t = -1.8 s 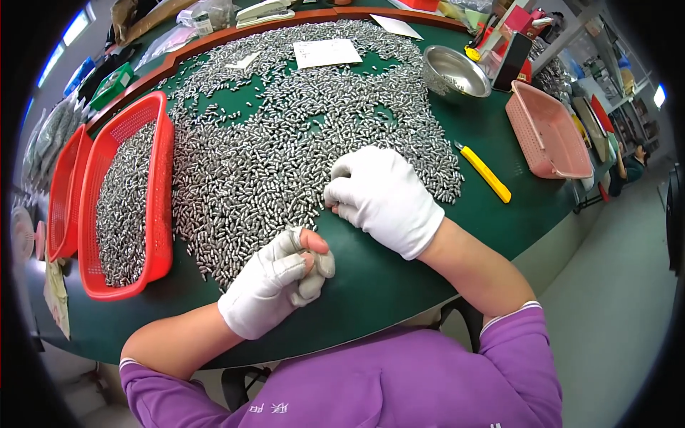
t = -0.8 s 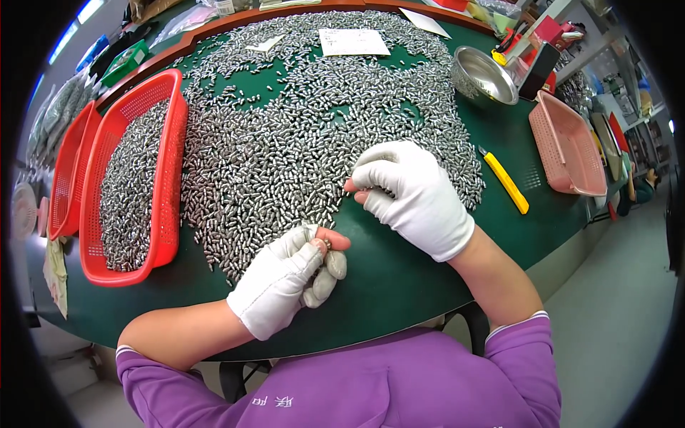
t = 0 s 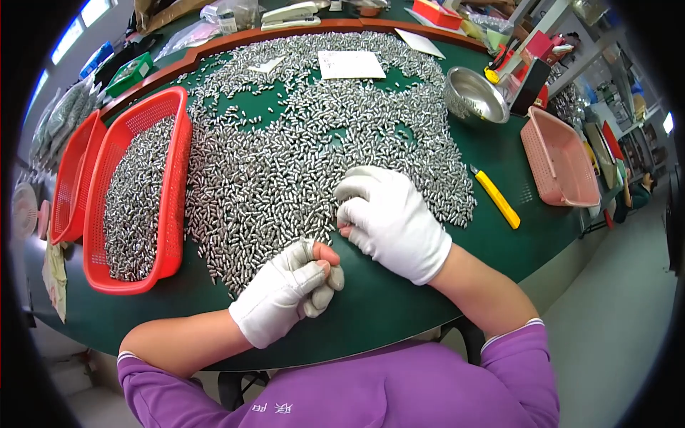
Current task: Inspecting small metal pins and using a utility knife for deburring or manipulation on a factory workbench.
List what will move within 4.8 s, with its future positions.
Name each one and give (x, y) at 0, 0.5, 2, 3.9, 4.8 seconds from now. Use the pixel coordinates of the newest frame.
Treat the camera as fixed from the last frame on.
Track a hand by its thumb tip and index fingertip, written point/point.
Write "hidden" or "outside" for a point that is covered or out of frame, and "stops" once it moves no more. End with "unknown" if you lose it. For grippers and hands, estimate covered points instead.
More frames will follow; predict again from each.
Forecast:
left hand: (326, 263)/(331, 261) (333, 267)/(333, 266) (312, 245)/(316, 243) (320, 249)/(330, 245) (327, 254)/(328, 248)
right hand: (347, 229)/(350, 217) (331, 271)/(341, 250) (364, 195)/(369, 187) (351, 225)/(349, 217) (352, 220)/(347, 213)

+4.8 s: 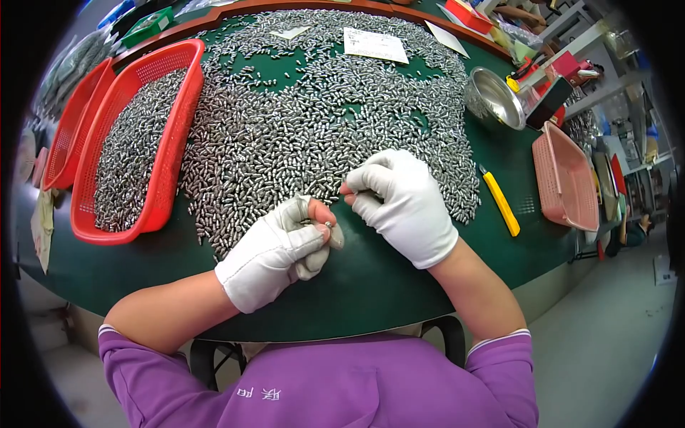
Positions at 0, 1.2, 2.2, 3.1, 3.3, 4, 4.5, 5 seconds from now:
yellow utility knife: (501, 202) (501, 202) (501, 202) (501, 202) (501, 202) (401, 317) (362, 314) (360, 317)
left hand: (328, 226)/(329, 221) (322, 214)/(325, 222) (322, 216)/(324, 220) (187, 93)/(177, 91) (313, 237)/(315, 242) (321, 293)/(329, 291) (315, 294)/(319, 297) (322, 299)/(319, 302)
right hand: (357, 197)/(353, 189) (339, 220)/(336, 203) (368, 176)/(366, 167) (426, 139)/(427, 127) (504, 175)/(513, 159) (418, 343)/(417, 302) (390, 347)/(385, 312) (394, 353)/(383, 313)

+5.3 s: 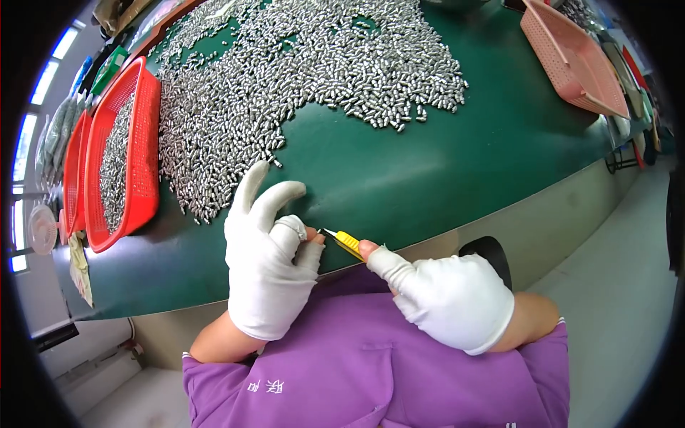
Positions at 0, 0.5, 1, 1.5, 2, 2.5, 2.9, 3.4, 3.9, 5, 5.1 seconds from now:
yellow utility knife: (355, 247) (453, 195) (391, 129) (362, 70) (317, 82) (385, 147) (357, 164) (550, 135) (532, 98) (563, 183) (530, 165)
small silver metal pin: (319, 231) (154, 202) (149, 220) (161, 228) (170, 230) (167, 232) (163, 217) (169, 210) (173, 201) (186, 207) (183, 205)
left hand: (301, 235)/(294, 238) (150, 205)/(139, 196) (141, 222)/(136, 216) (161, 226)/(143, 218) (173, 229)/(155, 224) (166, 229)/(156, 225) (161, 218)/(153, 214) (161, 210)/(159, 210) (168, 199)/(157, 186) (178, 207)/(155, 185) (175, 205)/(162, 190)
right hand: (406, 285)/(375, 239) (401, 250)/(389, 235) (334, 156)/(324, 185) (347, 71)/(333, 118) (291, 115)/(303, 151) (326, 222)/(318, 220) (322, 211)/(311, 195) (555, 123)/(515, 100) (533, 87)/(488, 68) (561, 186)/(514, 155) (528, 168)/(472, 154)

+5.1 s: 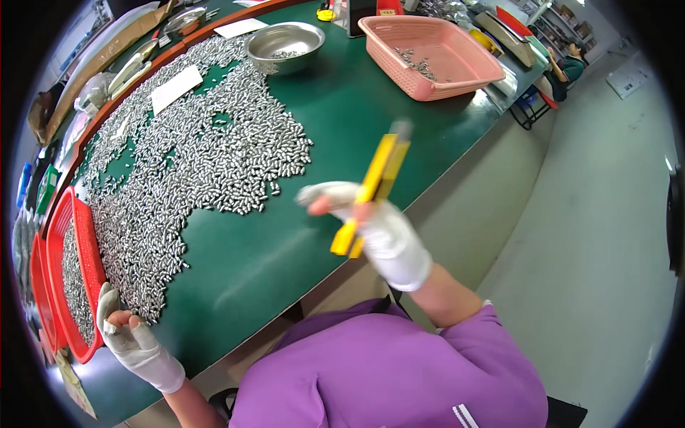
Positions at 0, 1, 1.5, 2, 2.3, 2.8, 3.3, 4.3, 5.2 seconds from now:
yellow utility knife: (371, 190) (375, 116) (361, 116) stops
left hand: (128, 315)/(115, 305) (233, 275)/(240, 272) (205, 272)/(225, 268) (202, 277)/(206, 273) (198, 268)/(214, 266) (191, 258)/(204, 258) (192, 255)/(206, 256) (193, 254)/(202, 251) (185, 253)/(198, 255)
right hand: (366, 196)/(322, 204) (383, 131)/(393, 108) (210, 202)/(206, 189) (212, 188)/(211, 182) (219, 216)/(211, 207) (207, 259)/(193, 243) (205, 209)/(193, 204) (202, 254)/(196, 242) (203, 231)/(191, 220)

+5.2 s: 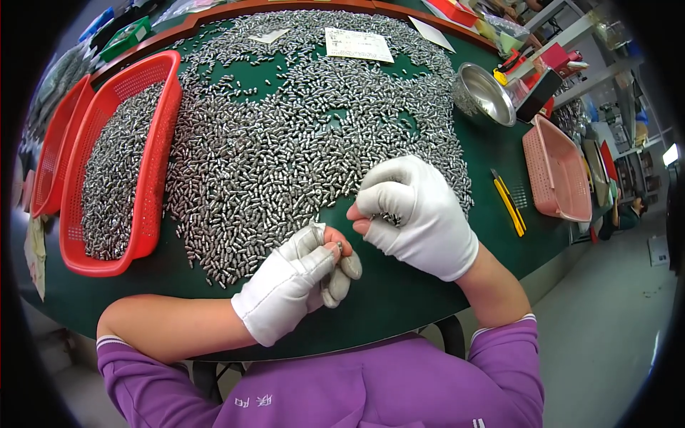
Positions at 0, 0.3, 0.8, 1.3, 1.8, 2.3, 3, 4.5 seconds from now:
left hand: (336, 242)/(342, 249) (337, 243)/(350, 248) (326, 237)/(360, 219) (325, 241)/(344, 215) (321, 239)/(345, 214) (333, 245)/(358, 211) (348, 259)/(359, 262) (354, 263)/(360, 255)
right hand: (362, 227)/(363, 213) (352, 251)/(351, 236) (357, 240)/(360, 235) (353, 246)/(357, 239) (351, 237)/(354, 228) (364, 212)/(365, 202) (375, 216)/(375, 209) (349, 208)/(348, 198)

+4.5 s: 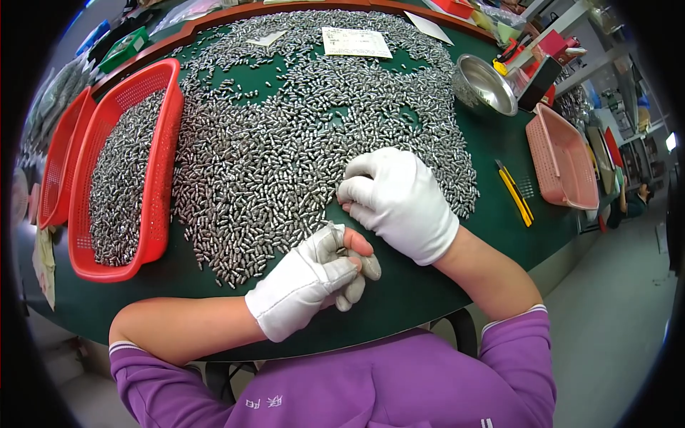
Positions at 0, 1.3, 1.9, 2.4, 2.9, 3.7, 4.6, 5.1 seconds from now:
left hand: (361, 258)/(366, 251) (346, 254)/(361, 243) (349, 242)/(357, 238) (343, 236)/(350, 238) (344, 238)/(350, 240) (348, 239)/(355, 238) (338, 231)/(351, 239) (348, 246)/(355, 239)
right hand: (354, 205)/(352, 195) (360, 198)/(355, 186) (354, 221)/(357, 212) (356, 235)/(354, 222) (368, 204)/(370, 193) (356, 225)/(364, 210) (362, 218)/(363, 203) (363, 199)/(367, 188)

